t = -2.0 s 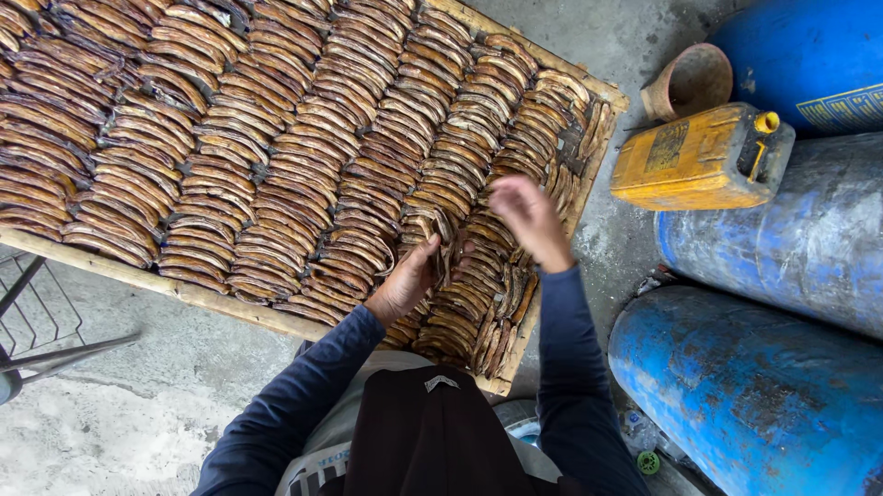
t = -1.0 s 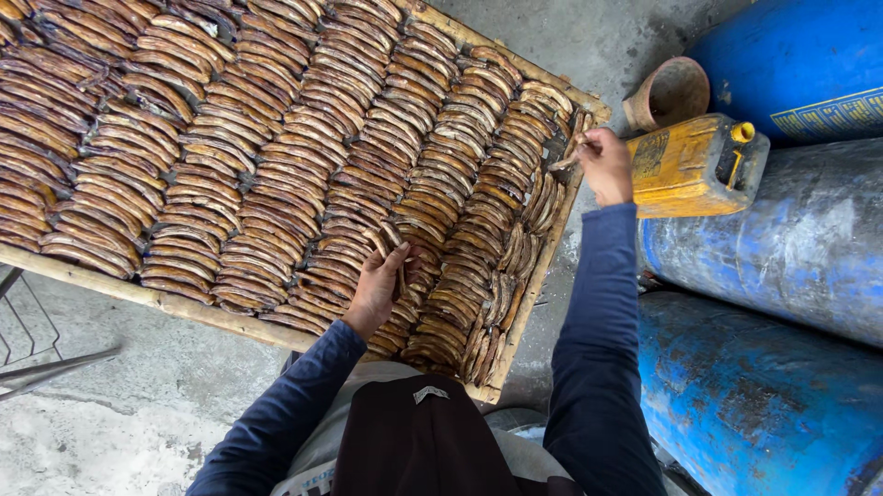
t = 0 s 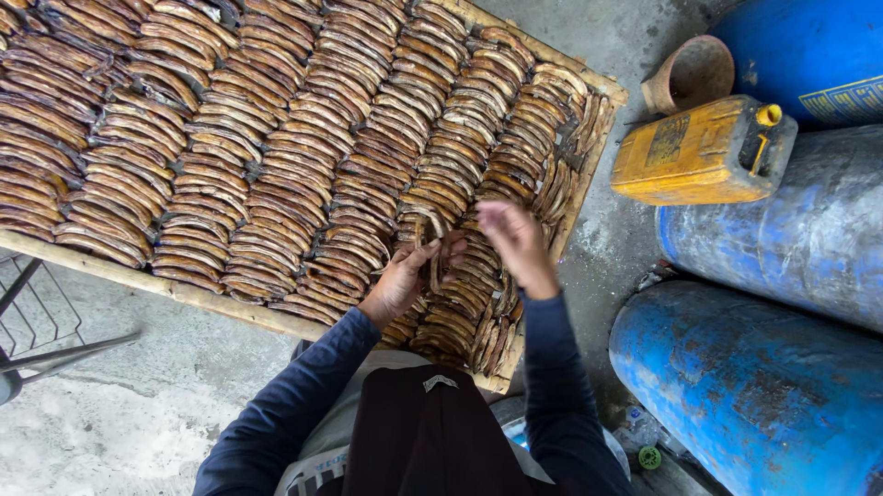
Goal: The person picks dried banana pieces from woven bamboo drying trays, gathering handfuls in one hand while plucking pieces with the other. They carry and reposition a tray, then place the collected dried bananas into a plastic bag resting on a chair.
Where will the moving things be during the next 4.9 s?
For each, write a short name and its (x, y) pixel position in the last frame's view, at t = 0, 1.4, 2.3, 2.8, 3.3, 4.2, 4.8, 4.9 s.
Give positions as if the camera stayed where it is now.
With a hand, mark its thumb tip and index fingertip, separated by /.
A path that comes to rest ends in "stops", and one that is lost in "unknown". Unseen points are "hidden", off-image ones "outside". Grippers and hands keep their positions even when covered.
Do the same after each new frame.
handful of dried banana pieces: (432, 241) (408, 239) (415, 237) (388, 236) (389, 238) (369, 305) (173, 314) (158, 310)
dried banana piece: hidden hidden (459, 234) (562, 130) (572, 118) hidden hidden hidden
left hand: (432, 243)/(451, 242) (423, 247)/(423, 240) (442, 260)/(446, 251) (413, 246)/(419, 238) (419, 248)/(422, 236) (369, 319)/(388, 308) (175, 307)/(205, 294) (155, 305)/(184, 291)
right hand: (485, 222)/(482, 211) (571, 149)/(577, 142) (461, 245)/(459, 240) (576, 106)/(581, 98) (586, 105)/(585, 102) (389, 291)/(385, 282) (430, 215)/(444, 217) (426, 199)/(440, 202)

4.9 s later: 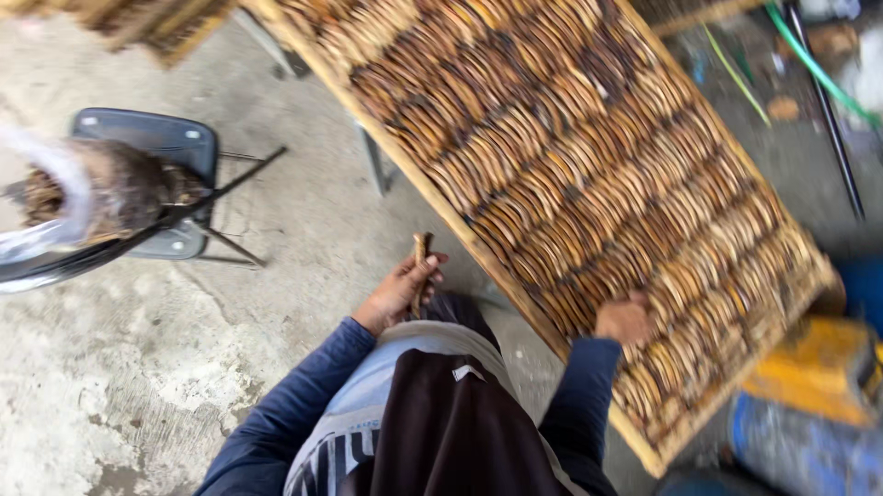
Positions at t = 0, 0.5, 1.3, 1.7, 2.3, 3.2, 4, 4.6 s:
bamboo tray full of dried bananas: (566, 186) (566, 186) (566, 186) (566, 186) (566, 186) (531, 126) (503, 176) (445, 207)
handful of dried banana pieces: (421, 265) (358, 209) outside outside hidden hidden hidden hidden
left hand: (430, 260)/(442, 261) (370, 205)/(382, 200) outside outside (315, 157)/(318, 162) (420, 210)/(421, 228) (399, 273)/(412, 275) (372, 337)/(389, 329)
right hand: (623, 288)/(631, 297) (606, 203)/(617, 200) (425, 93)/(423, 87) (427, 161)/(430, 158) (644, 141)/(656, 138) (704, 90)/(716, 112) (717, 124)/(739, 145) (654, 82)/(676, 96)

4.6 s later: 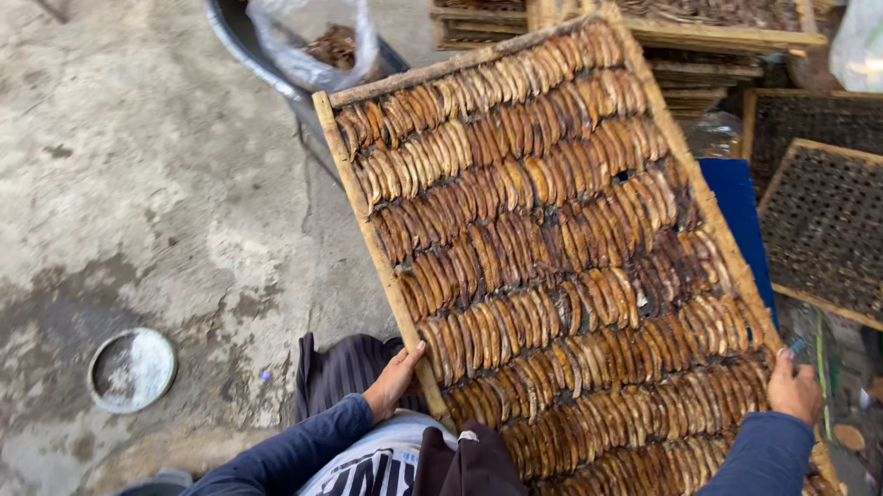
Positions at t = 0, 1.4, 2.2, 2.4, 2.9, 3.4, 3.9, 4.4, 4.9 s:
bamboo tray full of dried bananas: (559, 296) (231, 199) (68, 110) outside outside outside outside outside outside
left hand: (420, 343)/(430, 349) (223, 360)/(249, 347) (139, 295)/(170, 286) (84, 281)/(120, 272) outside/(13, 295) outside outside outside outside
right hand: (784, 337)/(791, 361) (353, 8)/(385, 2) outside outside outside outside outside outside outside

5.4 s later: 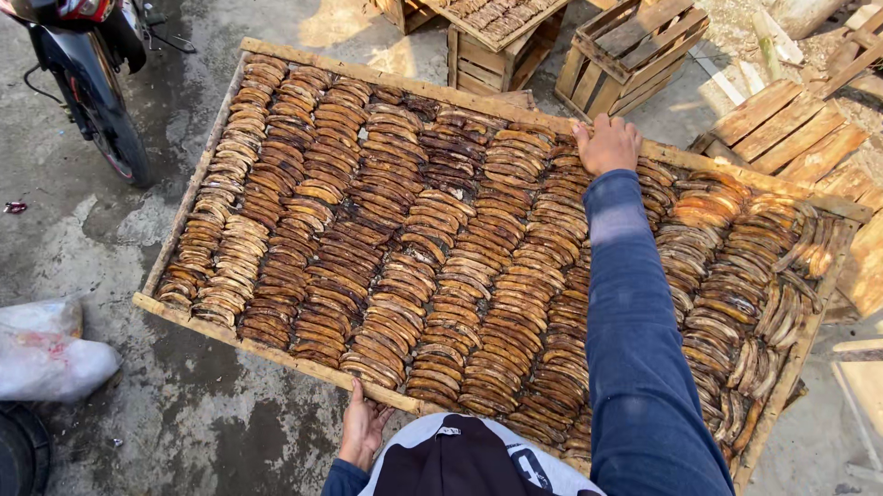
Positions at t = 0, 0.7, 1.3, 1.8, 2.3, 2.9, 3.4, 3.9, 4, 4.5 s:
bamboo tray full of dried bananas: (476, 269) (441, 213) (520, 235) (642, 255) (681, 236) (714, 159) (729, 137) (721, 138) (722, 142) (706, 138)
left hand: (354, 380)/(377, 384) (310, 278)/(338, 292) (373, 212)/(385, 235) (483, 214)/(490, 234) (514, 198)/(519, 221) (550, 150)/(552, 177) (572, 133)/(572, 157) (607, 126)/(598, 140) (606, 126)/(599, 139) (623, 159)/(617, 168)
right hand: (576, 128)/(599, 128) (514, 86)/(533, 88) (677, 174)/(702, 190) (870, 272)/outside outside outside outside (832, 84)/(844, 97) (822, 90)/(835, 99) (815, 105)/(822, 115)

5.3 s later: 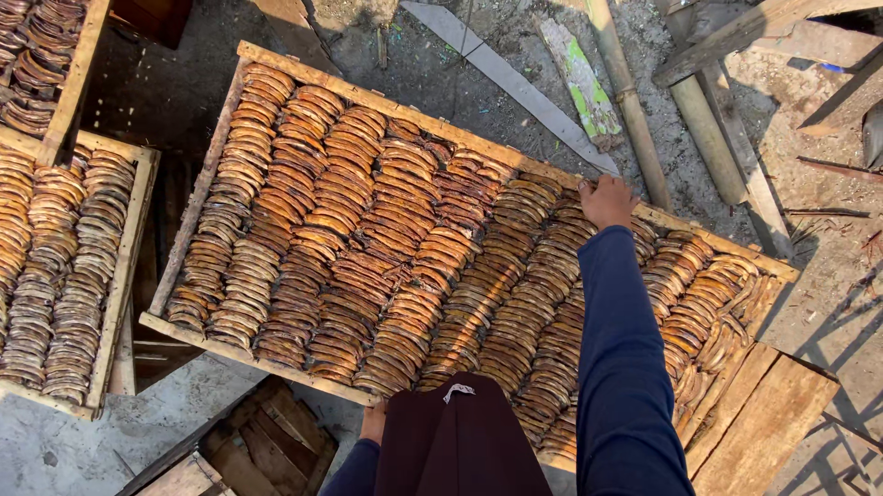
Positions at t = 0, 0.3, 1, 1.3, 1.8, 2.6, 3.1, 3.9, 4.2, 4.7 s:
bamboo tray full of dried bananas: (448, 262) (428, 253) (445, 259) (445, 259) (445, 259) (445, 259) (445, 259) hidden hidden hidden
left hand: (404, 394)/(398, 386) (412, 383)/(409, 372) (356, 428)/(351, 424) (303, 484)/(299, 459) outside outside outside outside outside outside
right hand: (573, 171)/(598, 168) (567, 174)/(594, 165) (476, 426)/(484, 419) outside outside outside outside outside outside outside

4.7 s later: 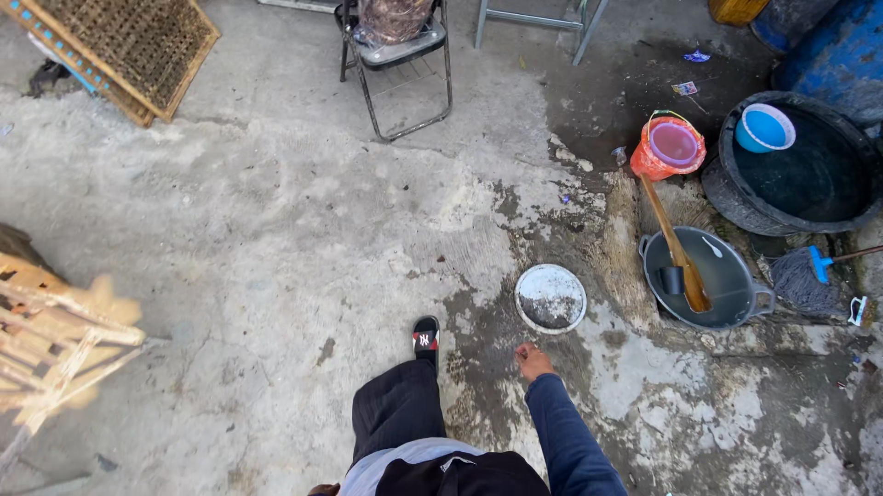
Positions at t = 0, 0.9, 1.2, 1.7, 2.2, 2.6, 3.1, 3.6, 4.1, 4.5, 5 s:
left hand: (354, 432)/(347, 435) (463, 139)/(457, 146) (470, 43)/(472, 50) outside outside outside outside outside outside outside outside
right hand: (504, 345)/(510, 340) (576, 208)/(581, 216) (582, 64)/(586, 67) (537, 24)/(533, 26) outside outside outside outside outside outside outside

